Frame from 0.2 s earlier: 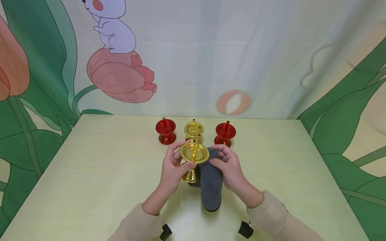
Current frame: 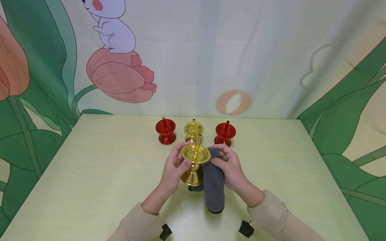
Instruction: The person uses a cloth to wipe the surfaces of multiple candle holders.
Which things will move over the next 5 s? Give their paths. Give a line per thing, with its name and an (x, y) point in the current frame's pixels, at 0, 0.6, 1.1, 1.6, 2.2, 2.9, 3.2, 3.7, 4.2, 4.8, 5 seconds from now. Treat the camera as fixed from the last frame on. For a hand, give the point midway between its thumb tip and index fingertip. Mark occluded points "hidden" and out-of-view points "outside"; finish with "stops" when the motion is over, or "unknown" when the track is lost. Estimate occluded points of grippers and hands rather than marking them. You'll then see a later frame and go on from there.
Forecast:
gold candle holder: (194, 161) (195, 159) (196, 160) (194, 159) (195, 162) (198, 163) (195, 159) (195, 162) (187, 165) (153, 149) (148, 144)
dark gray cloth: (213, 179) (213, 179) (214, 178) (214, 177) (215, 178) (218, 179) (216, 175) (216, 176) (228, 165) (288, 156) (297, 157)
left hand: (191, 149) (187, 145) (186, 144) (192, 148) (190, 149) (187, 147) (191, 148) (196, 152) (186, 153) (155, 140) (150, 136)
right hand: (209, 152) (210, 151) (210, 152) (209, 152) (210, 153) (213, 154) (211, 153) (211, 155) (230, 144) (289, 135) (298, 136)

